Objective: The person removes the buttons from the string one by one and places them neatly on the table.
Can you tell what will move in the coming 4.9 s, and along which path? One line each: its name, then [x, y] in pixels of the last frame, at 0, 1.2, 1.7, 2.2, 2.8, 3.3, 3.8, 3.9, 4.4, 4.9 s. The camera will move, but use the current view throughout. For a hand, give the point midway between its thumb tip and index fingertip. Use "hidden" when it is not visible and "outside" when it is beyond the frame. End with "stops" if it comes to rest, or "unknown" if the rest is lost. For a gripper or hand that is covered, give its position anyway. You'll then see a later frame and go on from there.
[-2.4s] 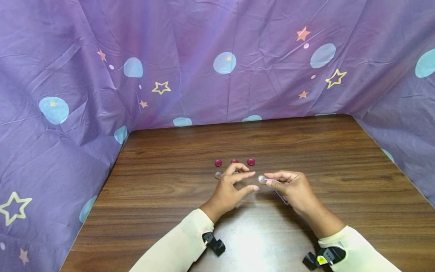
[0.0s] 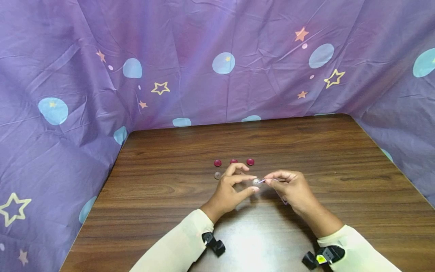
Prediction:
gray-brown button: [256, 182] [255, 181] [250, 177] [251, 176] [253, 177] [254, 178] [255, 176] [256, 175] [254, 173] [254, 172]
purple string: [269, 181] [280, 174] [279, 174] [279, 175] [278, 176] [278, 175] [292, 180] [294, 177] [296, 174] [293, 170]
left hand: [262, 183] [260, 181] [255, 176] [257, 176] [258, 177] [260, 178] [261, 176] [261, 175] [260, 173] [260, 171]
right hand: [269, 179] [279, 171] [277, 171] [276, 172] [276, 172] [277, 172] [285, 170] [287, 171] [294, 165] [294, 165]

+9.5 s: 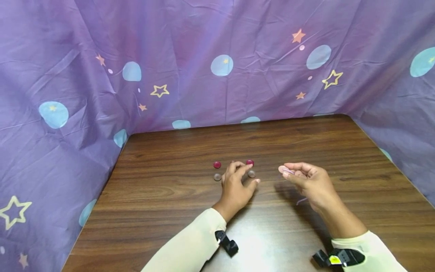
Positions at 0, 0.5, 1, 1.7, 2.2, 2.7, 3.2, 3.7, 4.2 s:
light pink button: [283, 169] [278, 172] [273, 175] [262, 185] [258, 188] [257, 192] stops
purple string: [291, 172] [286, 175] [282, 178] [271, 187] [269, 189] [266, 191] [266, 191] [264, 189] [263, 188]
left hand: [261, 172] [260, 179] [259, 183] [262, 188] stops
right hand: [287, 168] [283, 171] [277, 175] [268, 184] [267, 188] [265, 191] [264, 191] [265, 190] [268, 187]

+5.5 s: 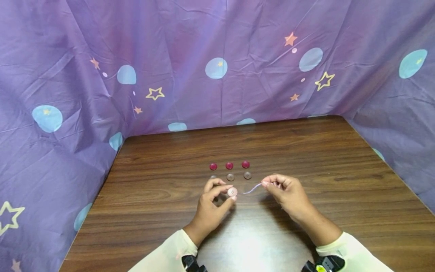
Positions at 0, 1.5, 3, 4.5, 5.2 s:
light pink button: [232, 192] [211, 185] [213, 189] stops
purple string: [262, 184] [267, 182] [278, 181] [282, 180] [284, 180]
left hand: [240, 191] [219, 185] [221, 189] stops
right hand: [267, 182] [269, 182] [272, 174] [274, 174] [278, 172]

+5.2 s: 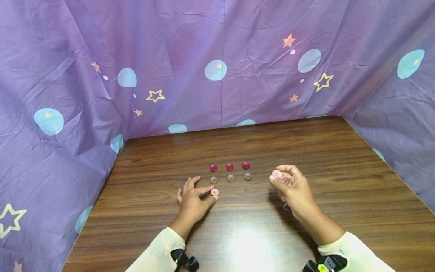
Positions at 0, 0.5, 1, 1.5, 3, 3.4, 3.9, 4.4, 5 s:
light pink button: [277, 175] [274, 176] [272, 176] [269, 178] [264, 180] [265, 179] [264, 180] [263, 181] [262, 183]
purple string: [283, 181] [282, 181] [280, 179] [279, 180] [274, 180] [276, 180] [275, 181] stops
right hand: [277, 173] [274, 174] [273, 174] [271, 176] [269, 178] [270, 177] [271, 178] [270, 179] [269, 181]

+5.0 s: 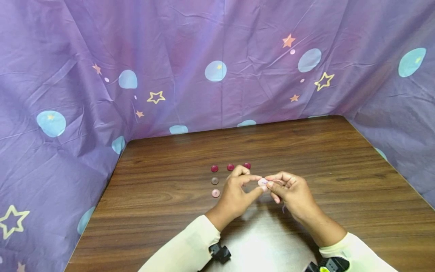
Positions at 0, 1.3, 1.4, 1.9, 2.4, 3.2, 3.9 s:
light pink button: [262, 183] [256, 184] [255, 184] [248, 183] [240, 183] [230, 183] [229, 187]
purple string: [273, 182] [269, 182] [269, 182] [267, 180] [268, 177] [276, 174] [278, 175]
left hand: [269, 183] [262, 184] [261, 184] [255, 183] [247, 183] [236, 184] [236, 186]
right hand: [269, 181] [272, 181] [271, 181] [273, 180] [276, 178] [279, 175] [279, 175]

